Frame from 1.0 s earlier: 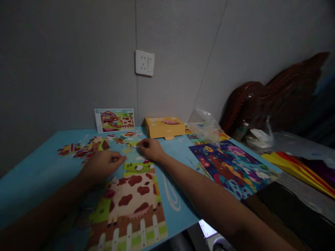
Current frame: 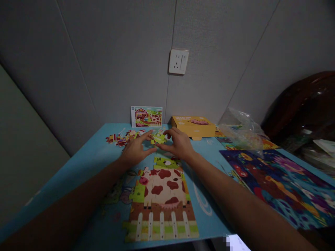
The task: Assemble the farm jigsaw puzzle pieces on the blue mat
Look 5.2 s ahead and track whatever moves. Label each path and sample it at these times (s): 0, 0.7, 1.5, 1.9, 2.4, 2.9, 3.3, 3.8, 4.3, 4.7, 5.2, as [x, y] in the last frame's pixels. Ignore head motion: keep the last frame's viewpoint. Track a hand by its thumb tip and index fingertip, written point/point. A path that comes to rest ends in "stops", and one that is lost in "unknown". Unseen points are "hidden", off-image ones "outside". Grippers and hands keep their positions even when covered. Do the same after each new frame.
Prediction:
light green puzzle piece: [159, 139] [159, 132] [157, 137] [155, 139] [151, 142] [152, 144] [152, 150] [148, 159] [147, 160] [148, 164] [149, 164]
left hand: [154, 148]/[152, 131] [151, 141]/[146, 128] [146, 135]/[147, 136] [145, 134]/[145, 133] [153, 144]/[150, 139] [152, 144]/[150, 141] [152, 148]/[149, 146] [148, 142]/[147, 148] [148, 142]/[150, 147] [149, 156]/[145, 163] [147, 158]/[144, 165]
right hand: [158, 144]/[164, 136] [159, 139]/[166, 131] [156, 144]/[161, 135] [154, 148]/[159, 138] [156, 146]/[156, 141] [161, 145]/[155, 141] [154, 151]/[156, 146] [150, 159]/[153, 157] stops

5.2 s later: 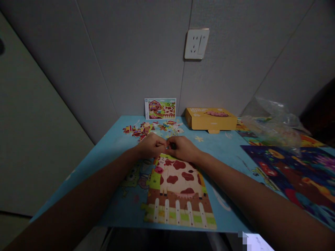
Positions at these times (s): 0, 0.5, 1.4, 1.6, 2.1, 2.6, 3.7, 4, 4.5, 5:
left hand: [162, 149]/[159, 155] [162, 150]/[159, 156] [162, 146]/[159, 151] [156, 146]/[150, 147] [159, 158]/[147, 153] [160, 158]/[148, 154] [160, 153]/[150, 153] [160, 153]/[150, 152] [153, 136]/[149, 137] [153, 135]/[151, 133]
right hand: [165, 151]/[167, 150] [164, 155]/[169, 151] [165, 153]/[166, 149] [165, 152]/[166, 150] [166, 152]/[166, 150] [166, 152]/[166, 151] [166, 160]/[163, 162] [165, 165]/[161, 167] [176, 146]/[173, 147] [174, 146]/[173, 147]

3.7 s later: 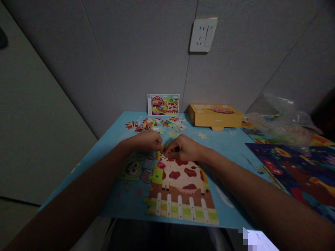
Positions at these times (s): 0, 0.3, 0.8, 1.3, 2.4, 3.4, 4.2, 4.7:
pink pig puzzle piece: hidden hidden hidden hidden hidden [153, 117] [168, 128] [169, 130]
left hand: [162, 149]/[152, 148] [162, 149]/[152, 148] [155, 132]/[152, 133] [155, 131]/[153, 129] [145, 122]/[143, 117] [148, 116]/[148, 114] [166, 135]/[168, 123] [168, 136]/[167, 125]
right hand: [169, 156]/[165, 158] [167, 161]/[163, 162] [178, 142]/[176, 144] [176, 142]/[175, 143] [186, 128]/[186, 129] [178, 130]/[178, 121] [174, 135]/[171, 122] [172, 136]/[171, 125]

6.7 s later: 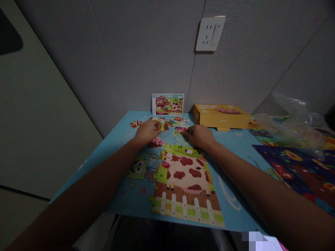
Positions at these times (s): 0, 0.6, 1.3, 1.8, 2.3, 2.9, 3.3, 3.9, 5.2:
brown and green puzzle piece: [164, 126] [167, 127] [174, 122] [176, 124] [170, 138] [168, 140] [168, 142] stops
left hand: [160, 131]/[161, 126] [162, 131]/[164, 127] [168, 127]/[172, 121] [168, 127]/[170, 117] [168, 127]/[158, 134] [167, 128]/[159, 135] [169, 131]/[160, 136] stops
right hand: [182, 131]/[186, 133] [182, 132]/[186, 133] [178, 129]/[179, 128] [181, 128]/[180, 127] [174, 141]/[180, 145] [182, 155]/[173, 159] [182, 155]/[170, 156] [182, 155]/[171, 155] [183, 153]/[176, 157]

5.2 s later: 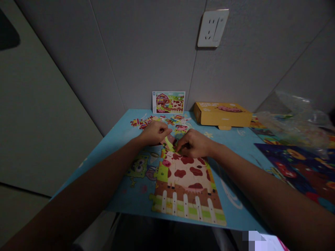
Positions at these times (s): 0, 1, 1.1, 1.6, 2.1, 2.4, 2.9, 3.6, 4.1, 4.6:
brown and green puzzle piece: [170, 142] [171, 133] [172, 133] [174, 132] stops
left hand: [170, 130]/[161, 135] [168, 123]/[159, 131] [169, 123]/[159, 131] [169, 126]/[163, 133] [168, 126]/[163, 133] [164, 128]/[164, 132] [165, 129]/[170, 126] [165, 129]/[167, 127] stops
right hand: [184, 151]/[177, 155] [178, 139]/[178, 137] [179, 137]/[178, 136] [181, 135]/[181, 134] [181, 135]/[180, 133] [181, 135]/[180, 133] [181, 135]/[180, 134] stops

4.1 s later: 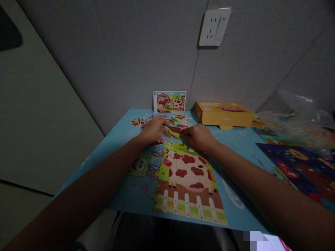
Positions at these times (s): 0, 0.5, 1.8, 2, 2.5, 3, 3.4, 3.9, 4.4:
brown and green puzzle piece: [175, 130] [175, 130] [176, 123] [174, 124] [177, 127] [176, 129] [176, 131] [175, 132] [175, 135]
left hand: [166, 129]/[168, 127] [166, 129]/[168, 127] [172, 126]/[170, 123] [173, 131]/[175, 115] [175, 134]/[173, 122] [176, 136]/[177, 122] [176, 137]/[176, 124] [175, 139]/[176, 126] [174, 132]/[173, 131]
right hand: [182, 134]/[181, 134] [183, 134]/[182, 135] [180, 128]/[182, 131] [182, 125]/[183, 130] [185, 121]/[186, 129] [185, 124]/[184, 130] [184, 126]/[183, 130] [183, 128]/[182, 132] [181, 130]/[181, 134]

